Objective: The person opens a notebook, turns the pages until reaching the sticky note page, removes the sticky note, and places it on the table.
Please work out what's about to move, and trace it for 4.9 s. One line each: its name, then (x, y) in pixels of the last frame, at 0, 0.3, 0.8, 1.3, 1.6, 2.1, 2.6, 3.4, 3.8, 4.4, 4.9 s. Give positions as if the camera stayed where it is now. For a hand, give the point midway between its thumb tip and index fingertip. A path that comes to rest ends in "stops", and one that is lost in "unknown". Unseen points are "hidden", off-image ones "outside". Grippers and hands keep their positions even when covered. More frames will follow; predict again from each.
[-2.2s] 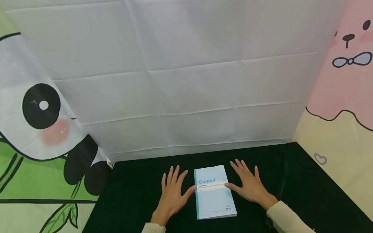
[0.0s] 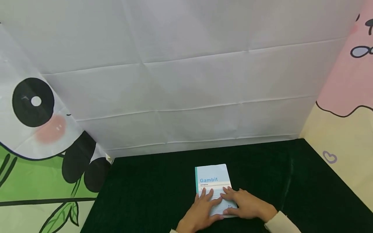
light blue Gambit notebook: (214, 190) (215, 193) (214, 193) (214, 194) (213, 193) (211, 194) (209, 193) (205, 194) (193, 194) (193, 193) (195, 191)
left hand: (218, 207) (217, 209) (217, 209) (209, 211) (208, 209) (199, 200) (197, 206) (183, 190) (164, 209) (178, 208) (203, 211)
right hand: (216, 203) (217, 207) (216, 203) (214, 198) (216, 188) (215, 207) (214, 211) (213, 211) (218, 200) (217, 208) (213, 207)

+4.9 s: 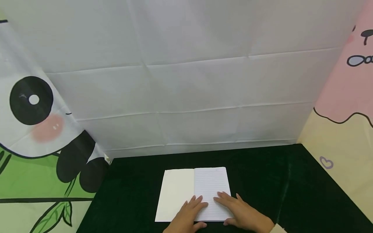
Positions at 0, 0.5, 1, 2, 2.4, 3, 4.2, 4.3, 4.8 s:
left hand: (202, 214) (205, 210) (208, 206) (202, 209) (201, 211) (200, 201) (160, 211) (160, 211) (164, 207)
right hand: (213, 211) (214, 211) (218, 209) (217, 198) (217, 196) (216, 202) (216, 207) stops

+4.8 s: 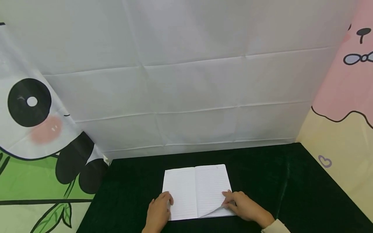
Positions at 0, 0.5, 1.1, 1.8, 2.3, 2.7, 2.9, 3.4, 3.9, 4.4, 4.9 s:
left hand: (164, 207) (188, 214) (201, 208) (198, 210) (191, 205) (172, 202) (166, 201) (157, 214) (179, 212) (201, 213) (200, 209)
right hand: (218, 207) (218, 202) (219, 195) (218, 191) (219, 196) (219, 205) (218, 206) (219, 206) (218, 210) (218, 204) (217, 201)

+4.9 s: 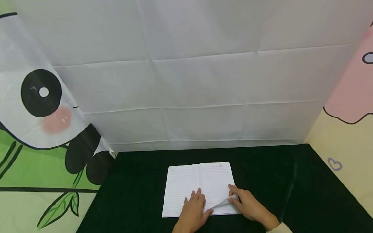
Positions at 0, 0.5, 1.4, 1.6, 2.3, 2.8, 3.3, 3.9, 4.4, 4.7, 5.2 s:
left hand: (203, 206) (200, 207) (172, 195) (164, 201) (175, 204) (199, 210) (201, 209) (176, 196) (165, 207) (173, 203) (207, 210)
right hand: (222, 199) (223, 189) (223, 195) (222, 198) (223, 207) (224, 204) (221, 194) (222, 200) (226, 200) (228, 202) (231, 201)

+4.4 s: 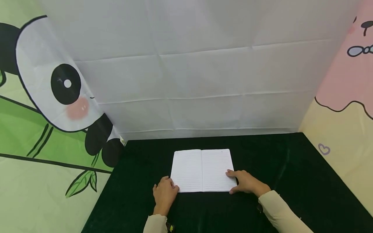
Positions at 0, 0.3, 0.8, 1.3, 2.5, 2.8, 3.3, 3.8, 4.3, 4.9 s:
left hand: (170, 187) (177, 184) (206, 189) (204, 189) (178, 178) (169, 186) (175, 185) (203, 189) stops

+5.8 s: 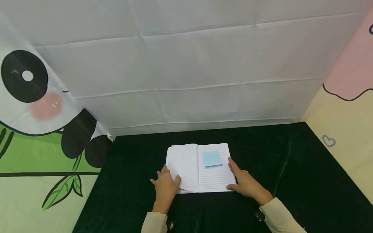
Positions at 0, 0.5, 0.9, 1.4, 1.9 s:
blue sticky note: (212, 159) (212, 159) (206, 157) (236, 138) (244, 161)
left hand: (169, 174) (163, 181) (164, 181) (166, 181) (167, 181)
right hand: (223, 172) (218, 167) (205, 157) (236, 139) (244, 162)

